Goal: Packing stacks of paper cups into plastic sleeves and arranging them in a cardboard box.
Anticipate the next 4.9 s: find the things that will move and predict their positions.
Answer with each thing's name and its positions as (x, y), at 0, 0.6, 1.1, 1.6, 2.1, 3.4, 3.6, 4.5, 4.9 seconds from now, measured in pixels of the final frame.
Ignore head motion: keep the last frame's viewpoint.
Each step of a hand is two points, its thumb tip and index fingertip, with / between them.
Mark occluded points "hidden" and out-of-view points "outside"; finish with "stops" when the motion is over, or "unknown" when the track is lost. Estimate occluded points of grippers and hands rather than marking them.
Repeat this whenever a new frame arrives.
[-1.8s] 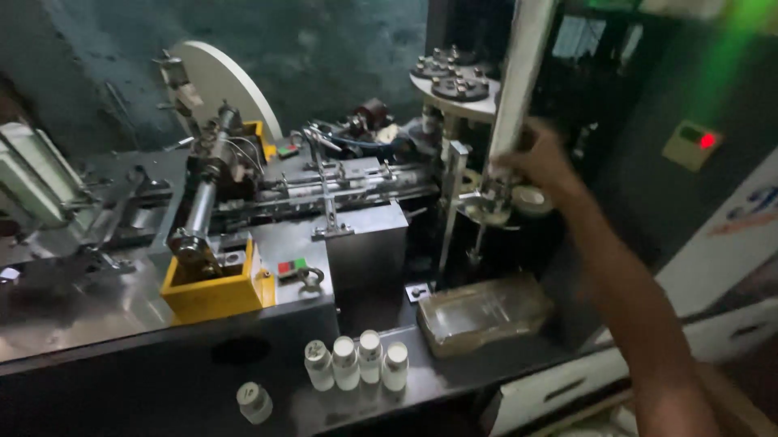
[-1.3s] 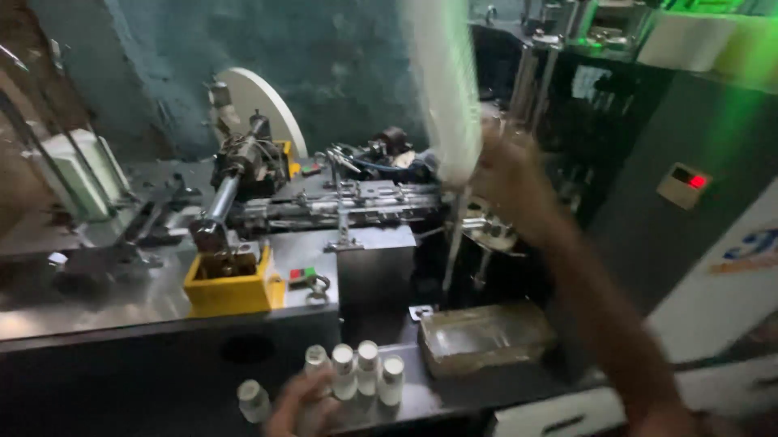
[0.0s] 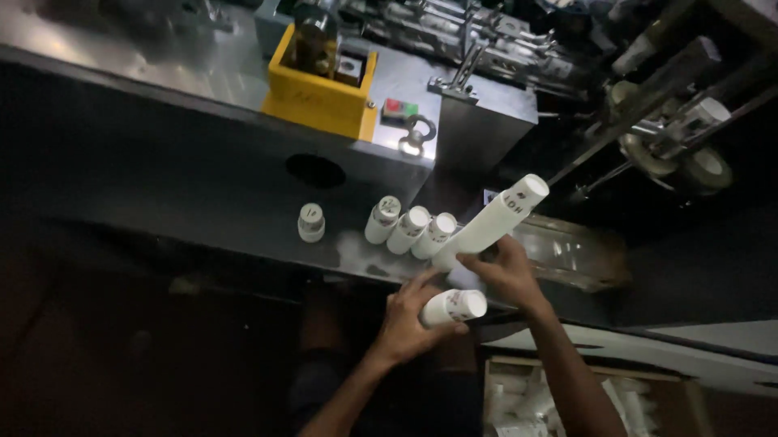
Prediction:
stack of white paper cups: (492, 221) (538, 202) (493, 250) (509, 248) (533, 290) (498, 271) (520, 265) (510, 272) (511, 290)
stack of white paper cups: (452, 307) (464, 307) (471, 314) (484, 311) (470, 307) (481, 327) (479, 329) (480, 336) (460, 331)
left hand: (463, 328)/(445, 295) (474, 332)/(455, 299) (479, 340)/(462, 309) (493, 338)/(472, 307) (485, 327)/(472, 295) (488, 349)/(483, 314) (488, 350)/(486, 318) (488, 356)/(489, 325) (477, 342)/(468, 320)
right hand: (461, 260)/(467, 237) (484, 249)/(488, 227) (477, 273)/(484, 249) (488, 270)/(500, 245) (496, 317)/(504, 284) (482, 286)/(501, 255) (498, 279)/(518, 256) (500, 280)/(512, 258) (493, 298)/(509, 276)

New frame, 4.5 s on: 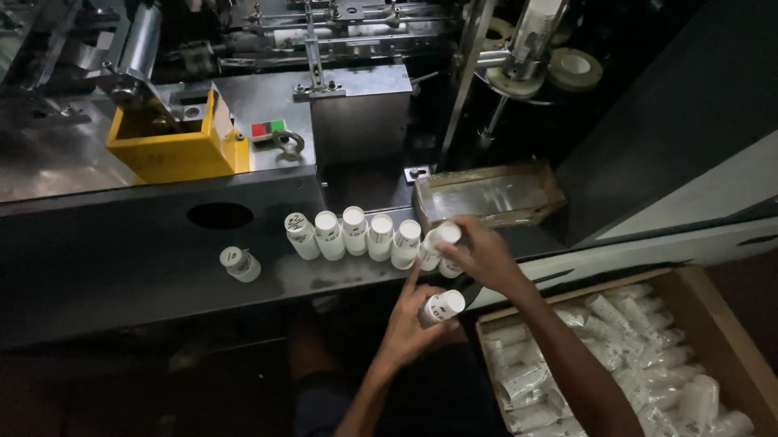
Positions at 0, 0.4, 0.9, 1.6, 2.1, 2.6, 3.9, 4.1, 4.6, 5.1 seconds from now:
stack of white paper cups: (442, 239) (453, 254) (435, 239) (423, 245) stops
stack of white paper cups: (441, 307) (423, 309) (416, 301) (456, 239) (451, 245) (451, 245) (451, 245) (446, 238) (454, 240) (454, 240)
short stack of white paper cups: hidden hidden hidden (540, 12) (530, 3) (443, 103) (442, 277) (423, 288) (282, 268) (282, 268)
clear plastic sleeve: hidden hidden hidden hidden hidden hidden hidden hidden (451, 196) (474, 266)
left hand: (452, 324)/(445, 294) (438, 314)/(429, 296) (432, 333)/(421, 297) (412, 347)/(393, 309) (394, 341)/(383, 317) (389, 320)/(358, 277) (448, 300)/(429, 270) (428, 301)/(411, 273) (302, 281)/(275, 281) (450, 265)/(437, 242)
right hand: (440, 249)/(447, 224) (443, 267)/(452, 241) (430, 262)/(438, 224) (449, 258)/(458, 222) (540, 2)/outside (486, 197)/(469, 152) (454, 278)/(461, 250) (454, 241)/(464, 216) (465, 190)/(465, 183) (529, 266)/(510, 256)

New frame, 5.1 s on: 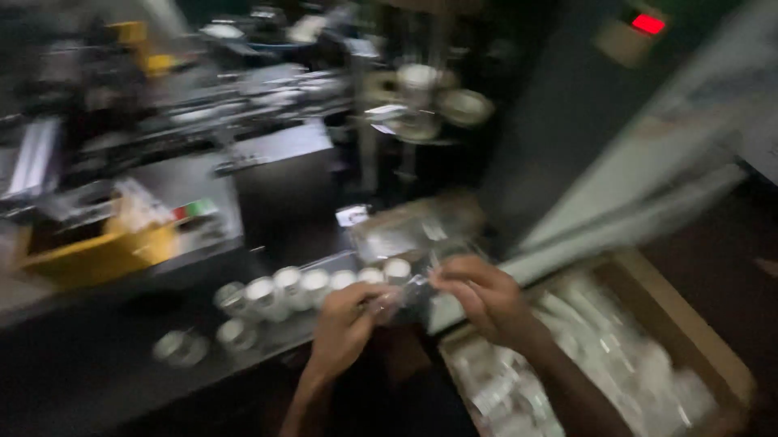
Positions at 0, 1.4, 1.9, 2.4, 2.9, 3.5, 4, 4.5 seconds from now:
stack of white paper cups: (396, 273) (396, 273) (406, 288) (425, 357) hidden hidden hidden hidden
clear plastic sleeve: (407, 297) (397, 355) (407, 287) (427, 354) hidden hidden hidden hidden
clear plastic sleeve: hidden hidden hidden hidden hidden (391, 241) (387, 310) (390, 320)
left hand: (385, 301)/(372, 280) (393, 304)/(397, 306) (379, 304)/(379, 309) (402, 328)/(406, 327) (407, 343)/(401, 332) (379, 294)/(346, 261) (345, 311)/(351, 324) (357, 322)/(364, 339)
right hand: (453, 287)/(436, 281) (424, 284)/(417, 293) (418, 299)/(416, 292) (412, 324)/(404, 321) (465, 333)/(451, 322) (429, 247)/(421, 239) (415, 230)/(417, 223) (417, 305)/(415, 285)

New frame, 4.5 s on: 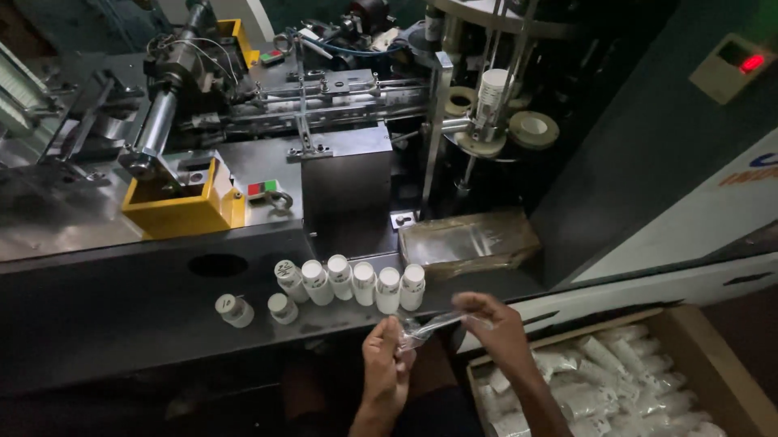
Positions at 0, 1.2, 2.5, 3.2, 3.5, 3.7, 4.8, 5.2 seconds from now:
stack of white paper cups: (412, 286) (412, 286) (439, 369) hidden hidden hidden hidden hidden
clear plastic sleeve: (428, 328) (435, 311) (437, 359) hidden hidden hidden hidden hidden
clear plastic sleeve: hidden hidden hidden hidden (443, 252) (427, 262) (427, 379) (401, 290)
left hand: (396, 323)/(399, 340) (405, 296)/(407, 295) (413, 323)/(416, 328) (428, 361)/(422, 348) (421, 364)/(421, 354) (410, 321)/(397, 297) (412, 357)/(411, 368) (385, 304)/(380, 304)
right hand: (456, 319)/(458, 300) (433, 273)/(425, 273) (434, 379)/(435, 345) (469, 313)/(469, 301) (460, 251)/(457, 246) (462, 275)/(450, 265) (436, 341)/(442, 358) (409, 296)/(411, 297)

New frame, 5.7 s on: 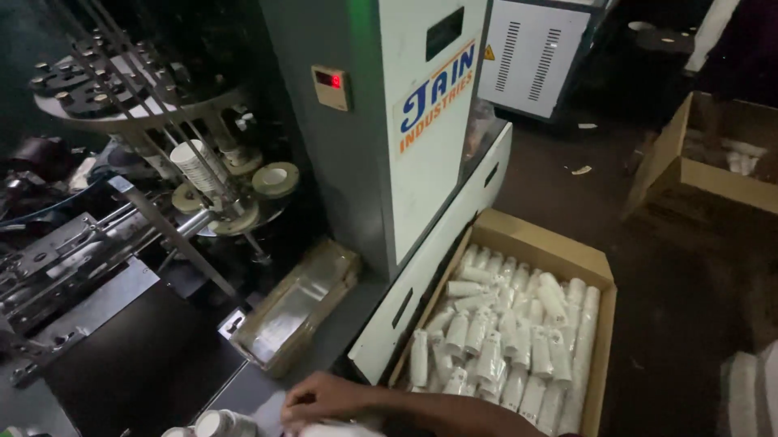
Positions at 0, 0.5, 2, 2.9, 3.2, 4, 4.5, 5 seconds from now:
stack of white paper cups: (233, 431) (233, 431) (233, 431) (274, 404) (276, 416) hidden hidden hidden
clear plastic sleeve: hidden hidden outside (273, 406) (275, 417) hidden hidden hidden
clear plastic sleeve: hidden hidden hidden hidden hidden hidden (264, 357) outside
left hand: (296, 405)/(291, 403) outside/(325, 430) outside (260, 426)/(259, 430) outside/(245, 429) (300, 436)/(299, 430) (265, 427)/(239, 414) outside
right hand: (292, 416)/(292, 422) (388, 424)/(373, 406) (321, 436)/outside (288, 391)/(283, 382) (287, 413)/(274, 407) (347, 379)/(341, 374) (286, 346)/(292, 341) (303, 429)/(293, 415)

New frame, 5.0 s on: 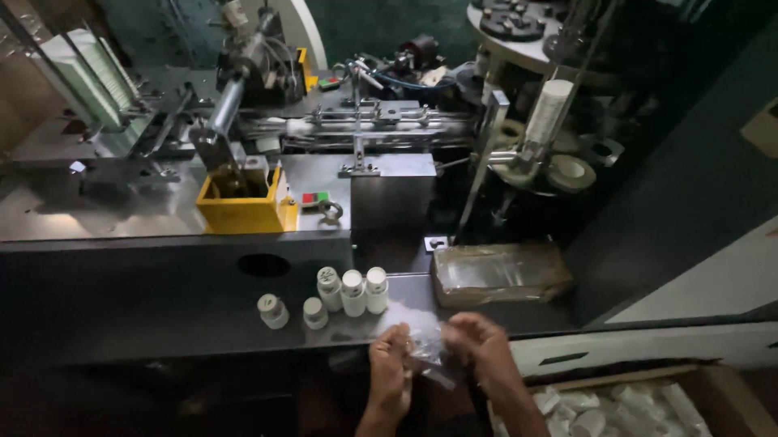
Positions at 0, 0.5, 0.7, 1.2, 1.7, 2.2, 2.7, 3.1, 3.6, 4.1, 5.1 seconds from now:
stack of white paper cups: (354, 293) (354, 293) (354, 293) (354, 293) (354, 293) (354, 293) (354, 293) (354, 293) (354, 293) (354, 293) (475, 405)
stack of white paper cups: (377, 290) (377, 290) (377, 290) (402, 306) (442, 376) hidden hidden hidden hidden hidden hidden
clear plastic sleeve: (425, 348) (412, 411) (411, 348) (404, 300) (441, 375) hidden hidden hidden hidden hidden hidden
clear plastic sleeve: hidden hidden hidden hidden hidden hidden (462, 273) (448, 312) (400, 365) (382, 302) (475, 405)
left hand: (409, 329)/(412, 347) (403, 372)/(399, 384) (376, 315)/(385, 322) (381, 318)/(377, 322) (425, 331)/(428, 334) (442, 359)/(436, 340) (434, 318)/(425, 295) (434, 322)/(429, 330) (394, 323)/(391, 338) (349, 291)/(347, 290) (454, 358)/(450, 357)
right hand: (443, 348)/(442, 332) (422, 373)/(423, 379) (415, 293)/(406, 303) (410, 310)/(411, 313) (433, 328)/(425, 337) (489, 356)/(480, 341) (486, 267)/(482, 267) (463, 311)/(463, 296) (410, 368)/(398, 353) (377, 264)/(369, 270) (473, 385)/(463, 365)

